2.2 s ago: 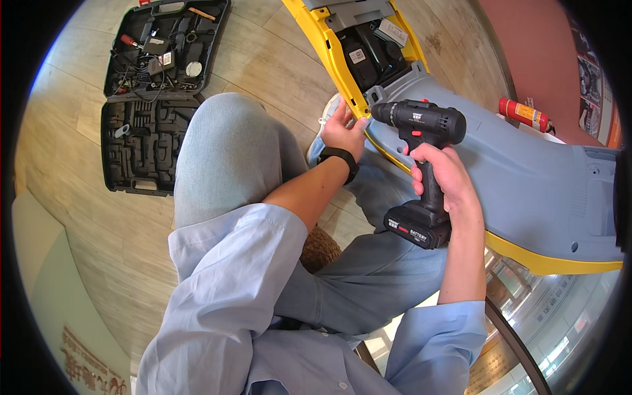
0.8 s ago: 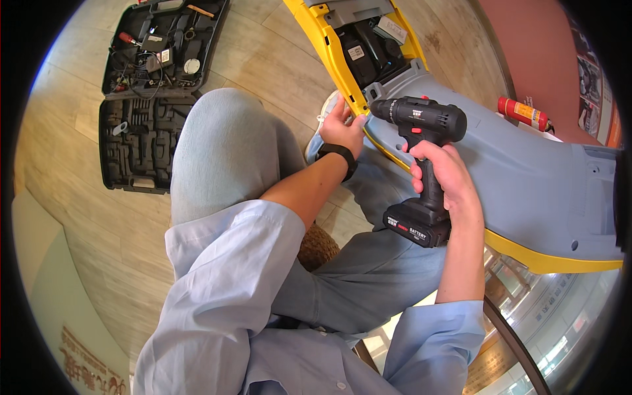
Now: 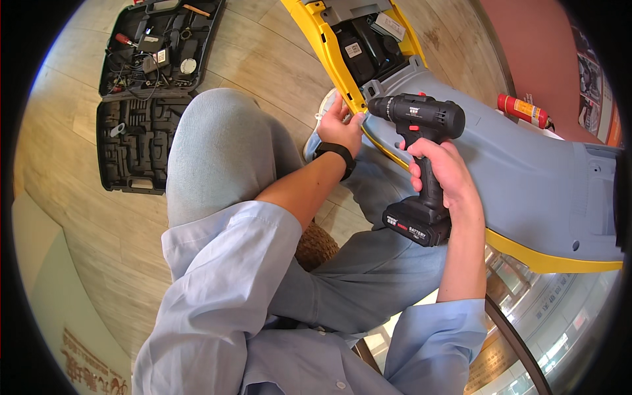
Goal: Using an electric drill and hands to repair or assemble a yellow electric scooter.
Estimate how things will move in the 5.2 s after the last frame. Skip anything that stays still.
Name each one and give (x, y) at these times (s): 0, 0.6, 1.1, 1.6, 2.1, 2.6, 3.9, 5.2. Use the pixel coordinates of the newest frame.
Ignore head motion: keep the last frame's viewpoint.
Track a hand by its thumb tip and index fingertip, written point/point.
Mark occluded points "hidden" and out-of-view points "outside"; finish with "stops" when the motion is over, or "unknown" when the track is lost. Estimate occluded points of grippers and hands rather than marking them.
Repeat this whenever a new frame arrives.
black cordless drill: (422, 143) (423, 144) (422, 144) (424, 143) (425, 143) (470, 156) (472, 154) (434, 146)

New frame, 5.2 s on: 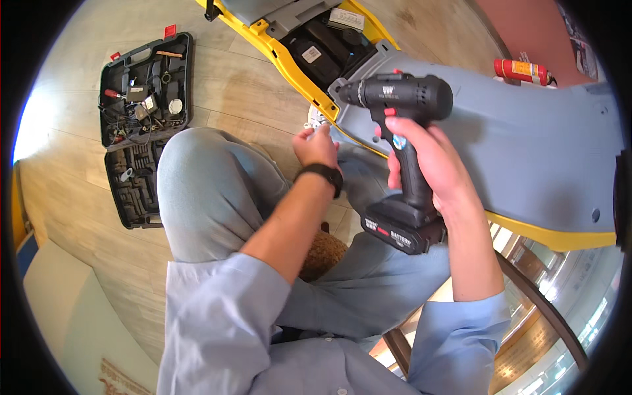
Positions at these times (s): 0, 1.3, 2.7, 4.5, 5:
left hand: (315, 120)/(305, 121) (340, 118)/(316, 102) stops
right hand: (386, 116)/(376, 133) (394, 129)/(391, 132) stops

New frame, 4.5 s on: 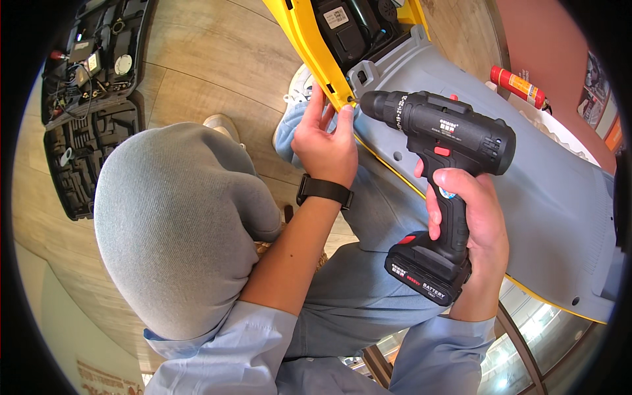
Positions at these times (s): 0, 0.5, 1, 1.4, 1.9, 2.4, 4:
black cordless drill: (442, 169) (444, 170) (444, 169) (443, 170) (443, 170) (442, 170) (515, 215)
right hand: (439, 171)/(424, 165) (442, 169)/(424, 165) (442, 175)/(424, 166) (437, 174)/(421, 170) (439, 169)/(423, 164) (439, 175)/(421, 166) (529, 218)/(497, 193)

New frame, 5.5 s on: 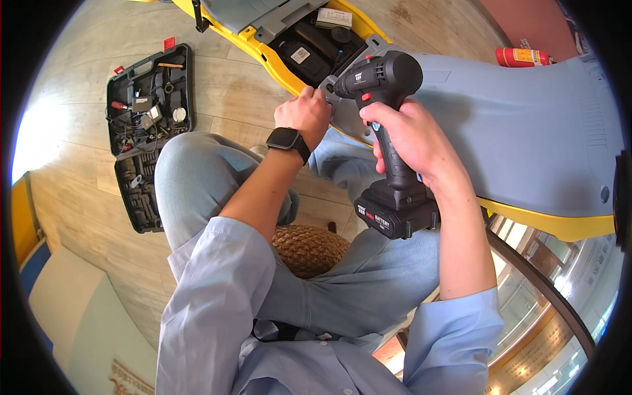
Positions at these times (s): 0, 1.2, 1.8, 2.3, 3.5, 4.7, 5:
right hand: (367, 113)/(370, 131) (373, 117)/(376, 136) (373, 120)/(378, 140) (375, 119)/(378, 137) (373, 115)/(375, 127) (377, 116)/(381, 126) (379, 116)/(386, 119)

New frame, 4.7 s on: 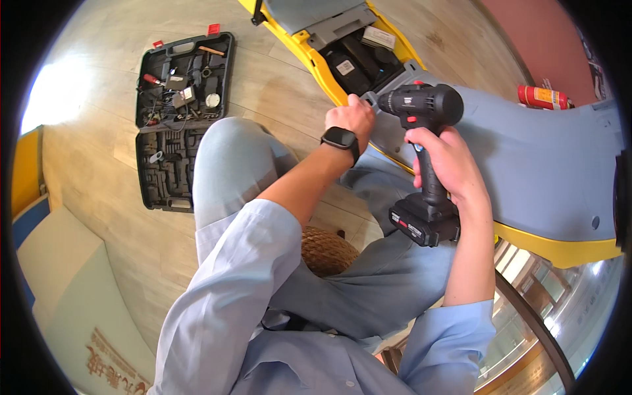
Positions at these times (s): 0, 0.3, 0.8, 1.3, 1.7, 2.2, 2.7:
black cordless drill: (423, 140) (424, 139) (424, 136) (438, 129) (481, 121) (420, 123) (424, 106)
small dark screw: hidden hidden hidden hidden (273, 66) (184, 82) hidden
left hand: (360, 117)/(357, 114) (362, 116)/(357, 114) (368, 122)/(363, 121) (362, 95)/(356, 97) (245, 73)/(268, 49) (175, 112)/(174, 71) (203, 173)/(205, 169)
right hand: (411, 133)/(412, 143) (412, 133)/(416, 137) (413, 132)/(416, 137) (432, 124)/(428, 131) (490, 142)/(447, 100) (451, 188)/(376, 142) (448, 118)/(396, 108)

